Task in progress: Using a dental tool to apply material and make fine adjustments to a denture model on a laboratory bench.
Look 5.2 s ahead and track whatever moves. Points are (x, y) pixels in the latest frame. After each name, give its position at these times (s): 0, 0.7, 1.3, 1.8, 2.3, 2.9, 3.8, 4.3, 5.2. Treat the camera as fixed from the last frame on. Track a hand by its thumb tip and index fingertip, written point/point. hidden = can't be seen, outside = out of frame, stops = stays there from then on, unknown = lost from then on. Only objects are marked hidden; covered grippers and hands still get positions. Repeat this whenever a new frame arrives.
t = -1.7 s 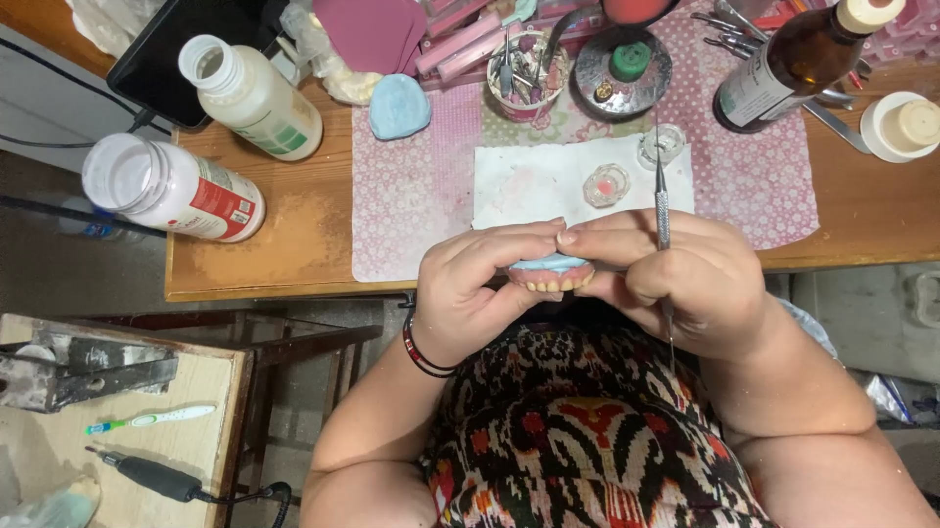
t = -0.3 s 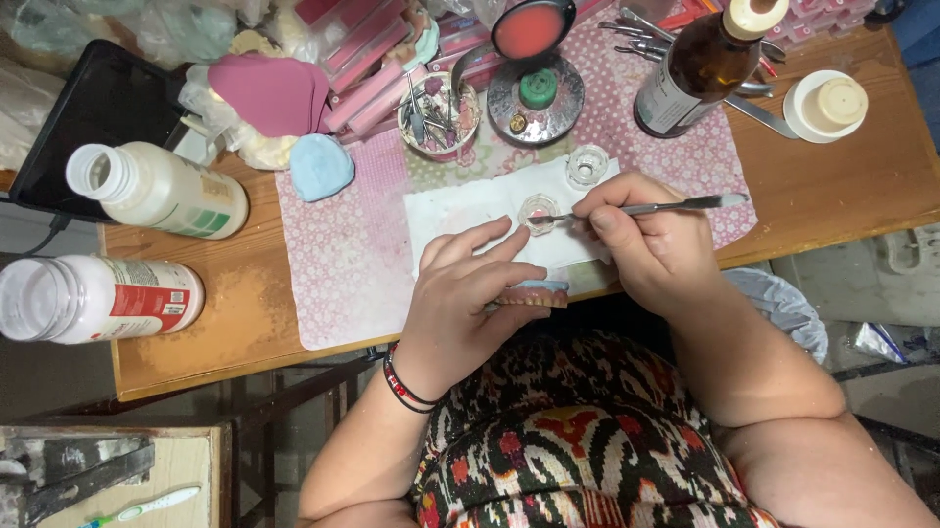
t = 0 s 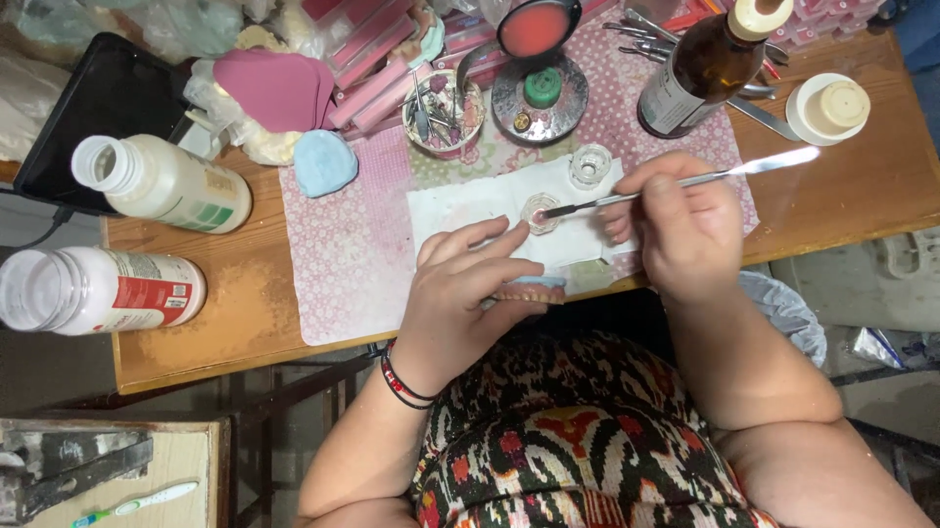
denture on blue plaster model: (532, 289) (507, 252) (503, 253) (502, 254) (502, 254) (522, 286) (525, 287) (490, 259) (488, 261)
double-ended metal dental spatula: (676, 183) (658, 233) (664, 234) (657, 238) (655, 244) (705, 184) (691, 174) (634, 242) (635, 253)
left hand: (542, 304)/(538, 272) (523, 268)/(498, 230) (520, 269)/(495, 230) (516, 269)/(493, 229) (510, 272)/(496, 234) (537, 299)/(527, 267) (542, 300)/(532, 264) (509, 275)/(493, 237) (503, 281)/(492, 240)
right hand: (654, 175)/(624, 188) (665, 242)/(641, 236) (669, 245)/(649, 236) (657, 247)/(637, 241) (649, 254)/(630, 242) (666, 173)/(645, 186) (697, 153)/(667, 174) (635, 245)/(614, 239) (635, 260)/(616, 250)

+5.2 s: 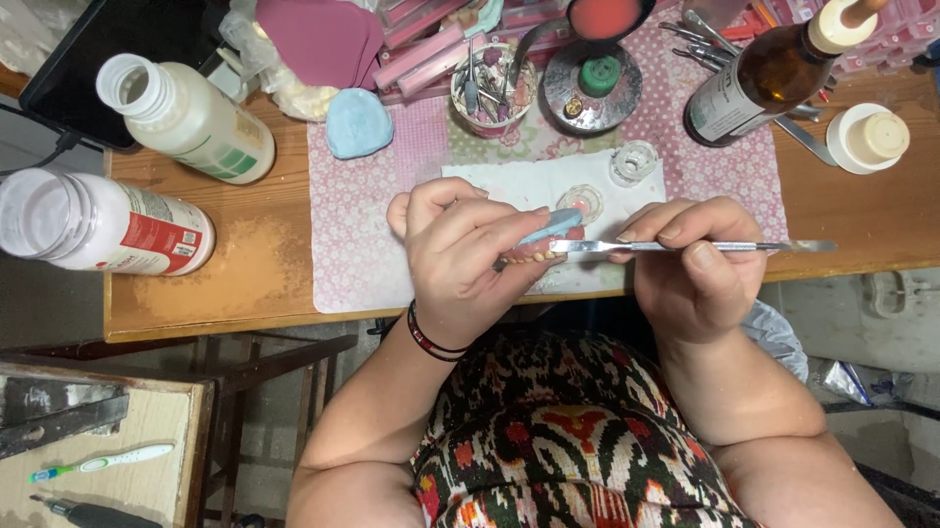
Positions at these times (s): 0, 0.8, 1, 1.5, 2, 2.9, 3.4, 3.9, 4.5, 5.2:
denture on blue plaster model: (542, 236) (540, 236) (535, 236) (547, 230) (536, 218) stops
double-ended metal dental spatula: (690, 246) (724, 236) (749, 211) (731, 232) (717, 228) (698, 240) (646, 250) (645, 254) (638, 253) (651, 256)
left hand: (557, 258)/(547, 215) (567, 240)/(541, 219) (551, 233)/(537, 221) (529, 227)/(546, 216) (538, 223)/(526, 204) (527, 227)/(539, 208) (538, 227)/(540, 208) (543, 231)/(541, 209) (534, 228)/(540, 210) (534, 232)/(531, 211)
right hand: (690, 253)/(669, 242) (732, 235)/(706, 223) (776, 208)/(744, 199) (735, 235)/(713, 223) (670, 201)/(669, 195) (636, 288)/(651, 262) (605, 328)/(627, 281) (599, 331)/(624, 287) (589, 334)/(613, 291) (610, 332)/(628, 287)

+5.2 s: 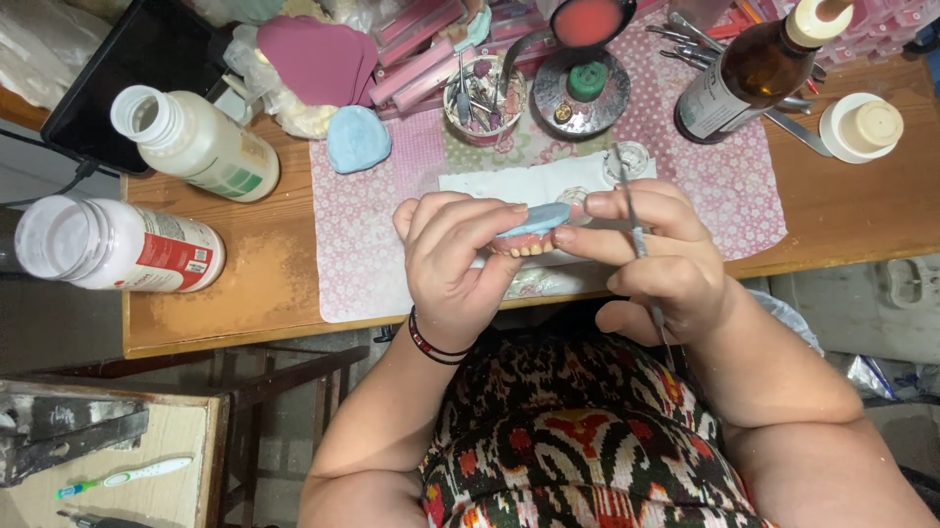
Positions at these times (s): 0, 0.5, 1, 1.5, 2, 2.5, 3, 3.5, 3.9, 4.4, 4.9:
denture on blue plaster model: (529, 230) (532, 238) (527, 247) (533, 259) (571, 284) (572, 282) (523, 232) (520, 234) (522, 236) (527, 237) (537, 242)
double-ended metal dental spatula: (642, 255) (767, 231) (682, 235) (662, 253) (709, 209) (695, 173) (677, 230) (650, 228) (650, 232) (777, 202) (670, 200)
left hand: (527, 237)/(524, 217) (523, 242)/(516, 218) (521, 241)/(508, 215) (532, 261)/(522, 234) (580, 287)/(579, 264) (578, 285)/(582, 261) (530, 236)/(510, 205) (525, 236)/(509, 206) (527, 238)/(509, 210) (521, 237)/(511, 209) (531, 243)/(524, 215)
right hand: (606, 331)/(621, 286) (739, 221)/(696, 175) (597, 270)/(632, 255) (562, 292)/(600, 272) (654, 191)/(642, 199) (641, 169)/(634, 187) (678, 237)/(652, 230) (653, 233)/(629, 227) (653, 236)/(630, 227) (752, 190)/(710, 169) (637, 187)/(646, 157)

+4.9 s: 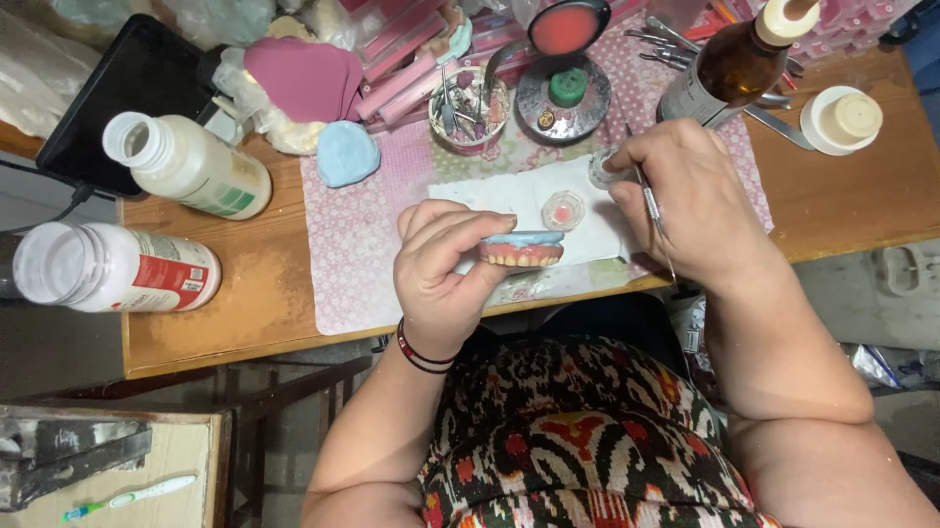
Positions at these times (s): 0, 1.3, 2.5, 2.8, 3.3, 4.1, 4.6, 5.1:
denture on blue plaster model: (521, 249) (519, 246) (529, 247) (525, 250) (523, 248) (542, 267) stops
double-ended metal dental spatula: (651, 202) (727, 225) (625, 241) (653, 270) (648, 271) (650, 248) (669, 258) (675, 280)
left hand: (516, 250)/(507, 224) (511, 245)/(506, 224) (504, 239)/(516, 232) (518, 260)/(512, 234) (511, 262)/(510, 229) (534, 281)/(523, 264) (534, 269)/(525, 257) (515, 248)/(530, 251)
right hand: (618, 191)/(626, 162) (695, 261)/(716, 236) (564, 286)/(609, 246) (589, 311)/(635, 306) (598, 314)/(630, 298) (564, 266)/(615, 274) (572, 281)/(631, 300) (570, 286)/(629, 314)

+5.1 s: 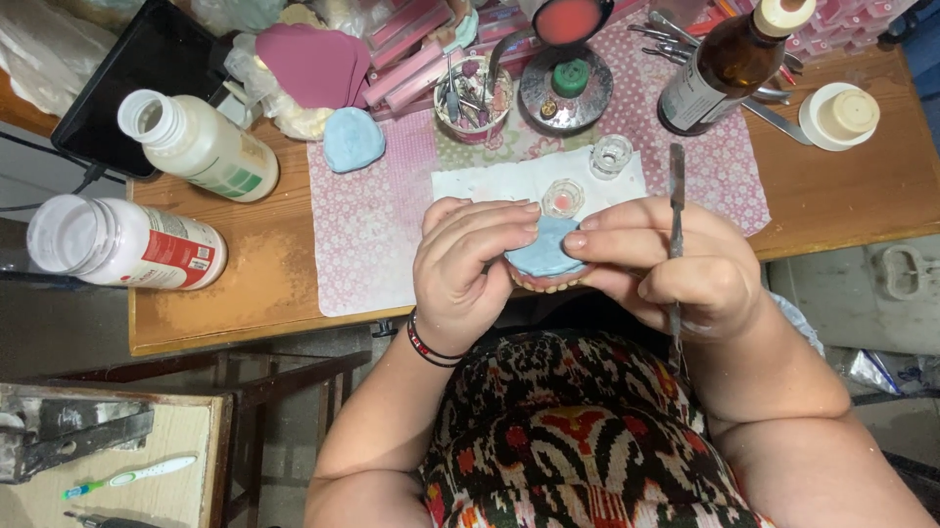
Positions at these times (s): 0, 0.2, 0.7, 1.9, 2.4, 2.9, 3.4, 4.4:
denture on blue plaster model: (548, 254) (561, 248) (556, 260) (540, 231) (526, 257) (562, 280) (539, 254) (525, 246)
double-ended metal dental spatula: (677, 264) (692, 227) (619, 223) (628, 242) (686, 180) (660, 163) (708, 154) (671, 216)
left hand: (521, 234)/(535, 236) (524, 248)/(520, 237) (572, 290)/(527, 264) (555, 302)/(508, 178) (534, 317)/(513, 204) (563, 339)/(568, 237) (542, 318)/(531, 203) (538, 320)/(501, 184)
right hand: (574, 269)/(631, 297) (595, 255)/(654, 261) (566, 281)/(611, 238) (576, 309)/(608, 229) (640, 171)/(636, 182) (619, 159)/(615, 175) (700, 138)/(680, 155) (661, 227)/(642, 215)

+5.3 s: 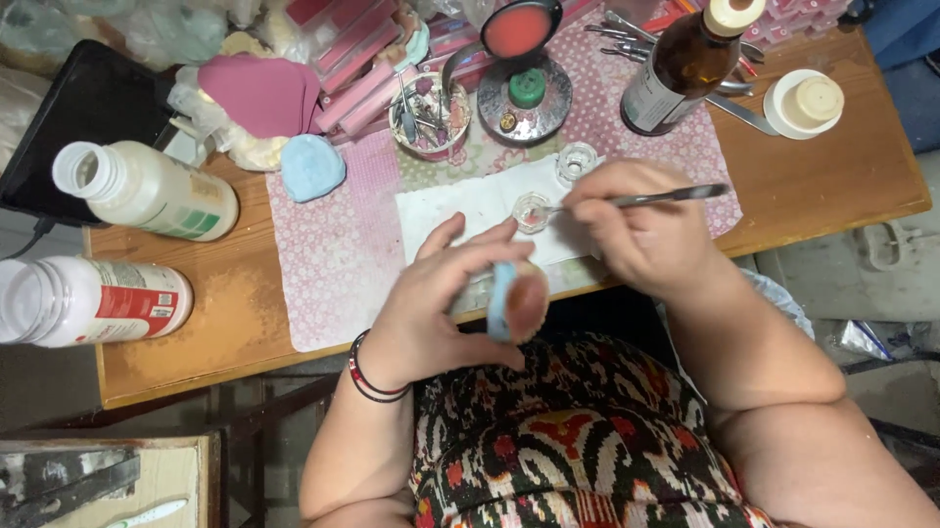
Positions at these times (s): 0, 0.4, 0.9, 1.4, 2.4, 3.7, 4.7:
denture on blue plaster model: (517, 302) (530, 307) (499, 273) (484, 264) (478, 232) (484, 240) (479, 240)
double-ended metal dental spatula: (634, 201) (612, 168) (684, 151) (627, 224) (614, 170) (579, 240) (610, 228)
left hand: (526, 372)/(528, 252) (530, 364)/(541, 270) (516, 338)/(487, 223) (508, 338)/(454, 213) (501, 302)/(443, 182) (500, 313)/(460, 186) (484, 316)/(455, 183)
right hand: (580, 203)/(575, 203) (578, 170)/(570, 184) (680, 136)/(651, 159) (622, 238)/(600, 227) (583, 195)/(598, 179) (568, 297)/(569, 265) (591, 301)/(598, 260)

